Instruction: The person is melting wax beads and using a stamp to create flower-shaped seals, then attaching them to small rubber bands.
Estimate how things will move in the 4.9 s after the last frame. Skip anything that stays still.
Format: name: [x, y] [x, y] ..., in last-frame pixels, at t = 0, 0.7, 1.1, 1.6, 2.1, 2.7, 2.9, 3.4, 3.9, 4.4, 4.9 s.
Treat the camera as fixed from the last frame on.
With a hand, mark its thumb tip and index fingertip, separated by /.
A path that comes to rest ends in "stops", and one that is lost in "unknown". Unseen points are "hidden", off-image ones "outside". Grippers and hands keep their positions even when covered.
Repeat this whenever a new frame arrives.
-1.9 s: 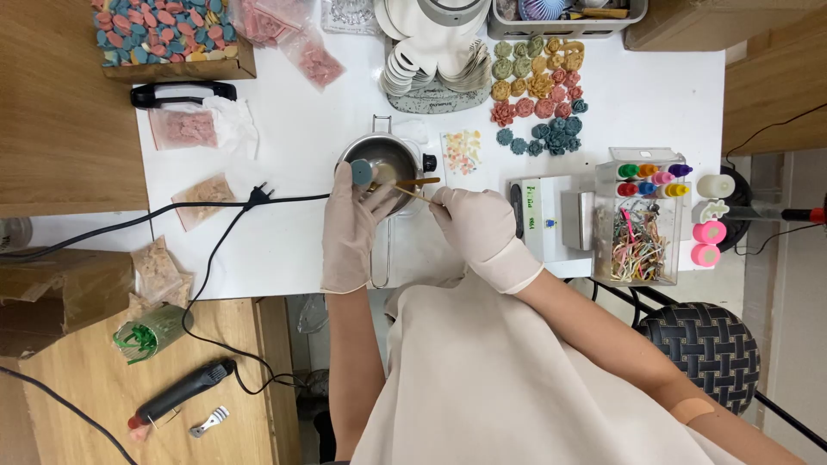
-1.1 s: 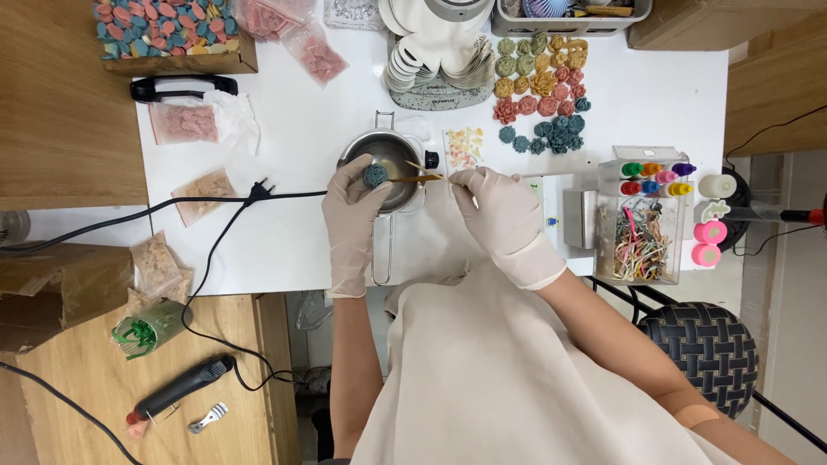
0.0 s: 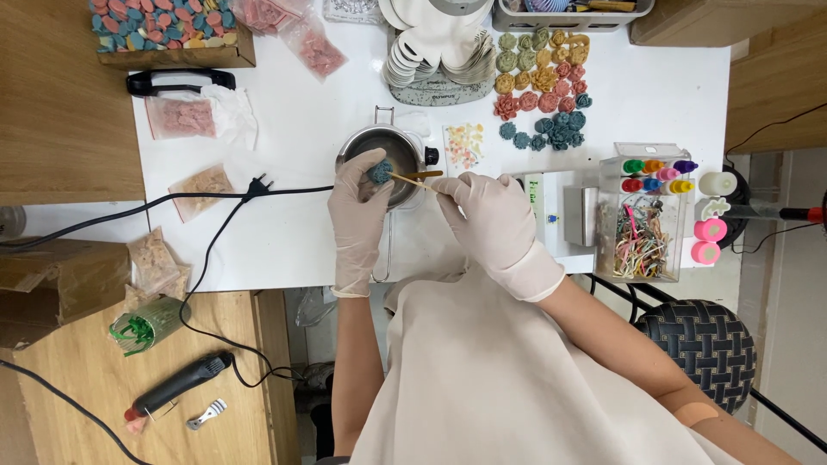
blue wax flower: [380, 171] [383, 175] [375, 173] [367, 165] [365, 161] [359, 161] [362, 160] [380, 168] [377, 182] [432, 194] [507, 201]
thin wooden stick: [423, 185] [424, 188] [419, 186] [423, 180] [421, 191] [419, 186] [420, 186] [479, 159] [482, 181] [487, 180] [594, 189]
left hand: [392, 186]/[380, 154] [394, 188]/[388, 159] [387, 185]/[378, 155] [379, 172]/[363, 153] [352, 162]/[370, 154] [347, 162]/[362, 156] [356, 162]/[366, 152] [393, 184]/[375, 152] [393, 195]/[375, 164] [444, 210]/[430, 175] [516, 217]/[502, 185]
right hand: [444, 198]/[438, 186] [439, 198]/[440, 193] [441, 198]/[439, 194] [445, 192]/[445, 187] [438, 204]/[436, 195] [435, 199]/[437, 191] [434, 196]/[440, 195] [491, 171]/[491, 164] [487, 195]/[491, 192] [467, 212]/[476, 199] [729, 249]/[704, 236]

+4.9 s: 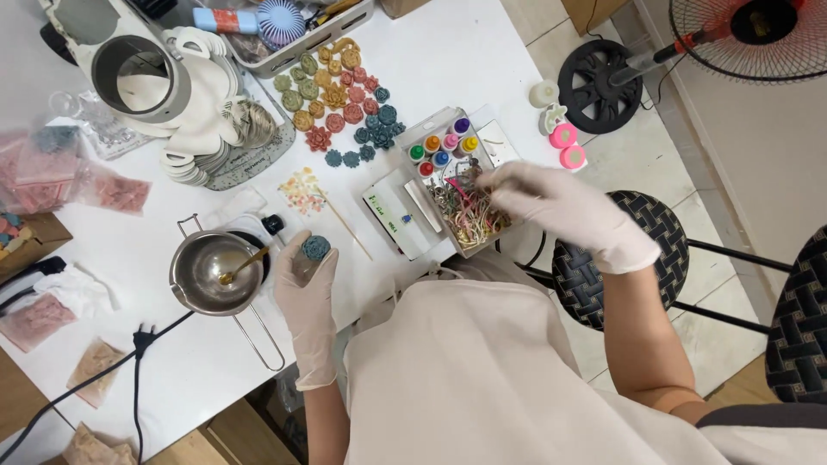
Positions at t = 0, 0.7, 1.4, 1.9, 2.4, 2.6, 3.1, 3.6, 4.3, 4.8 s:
blue wax flower: [315, 248] [346, 231] [326, 224] [321, 225] stops
short wick piece: hidden hidden hidden hidden hidden hidden hidden hidden [439, 216] [423, 231]
left hand: [334, 255]/[308, 234] [362, 233]/[336, 224] [342, 226]/[318, 211] [336, 230]/[311, 217] [415, 215]/[405, 191] [424, 219]/[418, 195] [425, 226]/[424, 201] [418, 236]/[416, 213] [441, 236]/[432, 202] [414, 240]/[405, 234]
right hand: [493, 195]/[482, 188] [559, 156]/[545, 149] [507, 170]/[510, 160] [516, 176]/[516, 162] [467, 196]/[481, 157] [474, 204]/[476, 174] [477, 185]/[474, 167] [457, 169]/[461, 161] [457, 216]/[446, 214] [432, 233]/[433, 222]

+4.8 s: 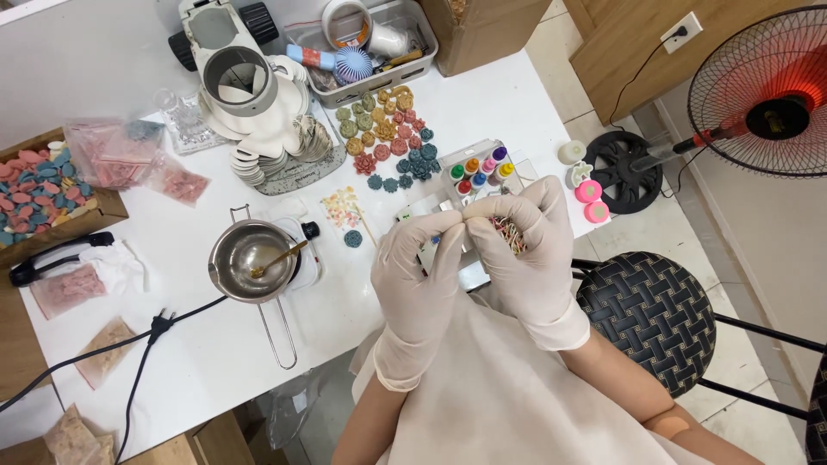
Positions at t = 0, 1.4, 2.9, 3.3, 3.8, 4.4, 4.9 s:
left hand: [454, 228]/[447, 219] [470, 252]/[452, 213] [400, 214]/[373, 148] [259, 86]/[263, 40] [280, 77]/[311, 15] [472, 175]/[449, 120] [459, 175]/[462, 170]
right hand: [471, 223]/[473, 212] [476, 239]/[475, 232] [475, 225]/[481, 208] [380, 300]/[373, 291] [368, 257]/[361, 245] [497, 126]/[483, 127] [522, 128]/[495, 110]

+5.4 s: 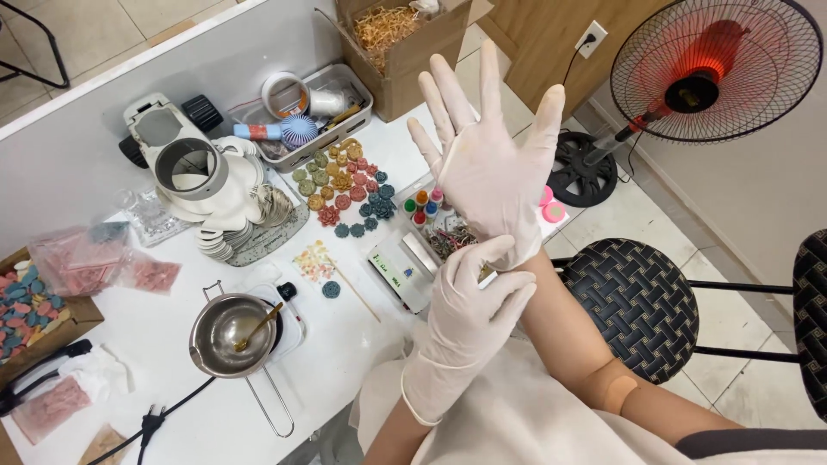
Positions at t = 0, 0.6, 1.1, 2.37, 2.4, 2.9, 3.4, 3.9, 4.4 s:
blue wax flower: [331, 289] [331, 289] [331, 289] hidden hidden [339, 283] [337, 286] [362, 263] [371, 273]
short wick piece: hidden hidden [362, 237] [365, 233] [367, 234] [386, 215] [382, 227] [374, 266] [378, 278]
left hand: [526, 287]/[526, 276] [468, 265]/[473, 258] [344, 240]/[348, 220] [307, 251]/[314, 227] [298, 253]/[307, 229] [365, 290]/[330, 281] [348, 287]/[325, 281] [382, 277]/[345, 247] [388, 281]/[351, 260]
right hand: [562, 94]/[488, 41] [514, 96]/[456, 67] [376, 244]/[367, 228] [377, 239]/[377, 232] [379, 239]/[380, 231] [393, 224]/[391, 212] [390, 233]/[387, 224] [392, 278]/[386, 270] [393, 285]/[394, 276]

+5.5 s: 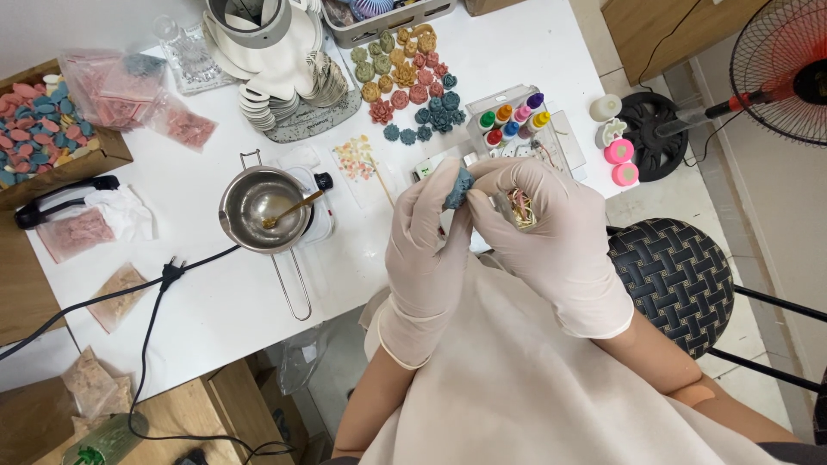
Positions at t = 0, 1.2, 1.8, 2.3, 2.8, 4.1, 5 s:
blue wax flower: [457, 187] [448, 183] [451, 189] [439, 186] [411, 123] hidden [415, 127]
blue wax rose: [423, 116] [423, 116] [423, 116] [423, 116] [423, 116] hidden [322, 249]
left hand: [467, 208]/[452, 163] [461, 203]/[439, 158] [468, 207]/[447, 166] [459, 203]/[435, 168] [424, 133]/[408, 113] [443, 126]/[430, 109] [336, 256]/[317, 241]
right hand: [475, 198]/[481, 189] [476, 201]/[484, 178] [467, 206]/[473, 187] [461, 205]/[470, 169] [531, 147]/[537, 125] [554, 125]/[556, 112] [418, 210]/[415, 200]

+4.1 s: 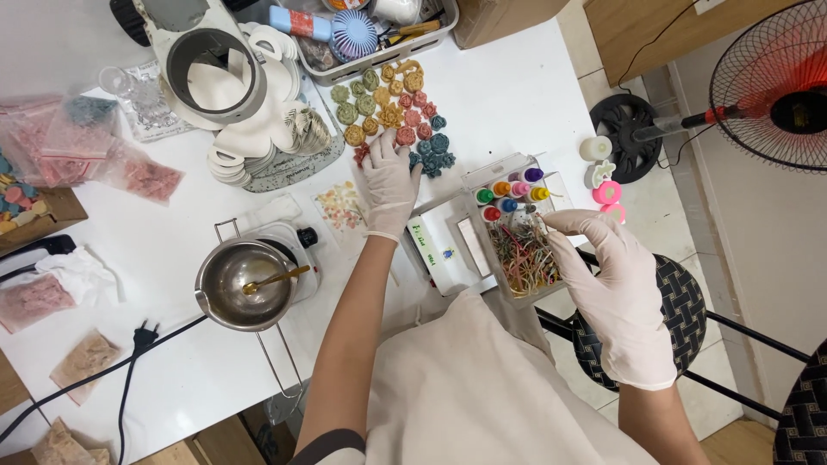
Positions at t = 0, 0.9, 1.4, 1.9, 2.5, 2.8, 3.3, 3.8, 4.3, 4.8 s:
thin wooden stick: hidden [375, 235] [380, 275] [458, 410] [341, 387] [302, 384] [303, 354] [316, 348] [313, 336] [309, 323]
blue wax rose: hidden [296, 346] [296, 368] [321, 342] [296, 322] [281, 313] [288, 293] [288, 291] [289, 285] [288, 283]
left hand: [421, 167]/[406, 149] [308, 357]/[286, 336] [279, 396]/[276, 360] [310, 370]/[317, 339] [278, 344]/[289, 319] [262, 333]/[273, 310] [271, 311]/[279, 292] [276, 308]/[280, 290] [276, 302]/[281, 288] [275, 297]/[280, 283]
right hand: [549, 240]/[551, 222] [395, 250]/[391, 239] [387, 249]/[371, 247] [445, 332]/[404, 337] [328, 339]/[308, 342] [300, 335]/[285, 340] [304, 316]/[287, 316] [309, 310]/[296, 313] [307, 306]/[293, 306] [302, 298]/[288, 293]

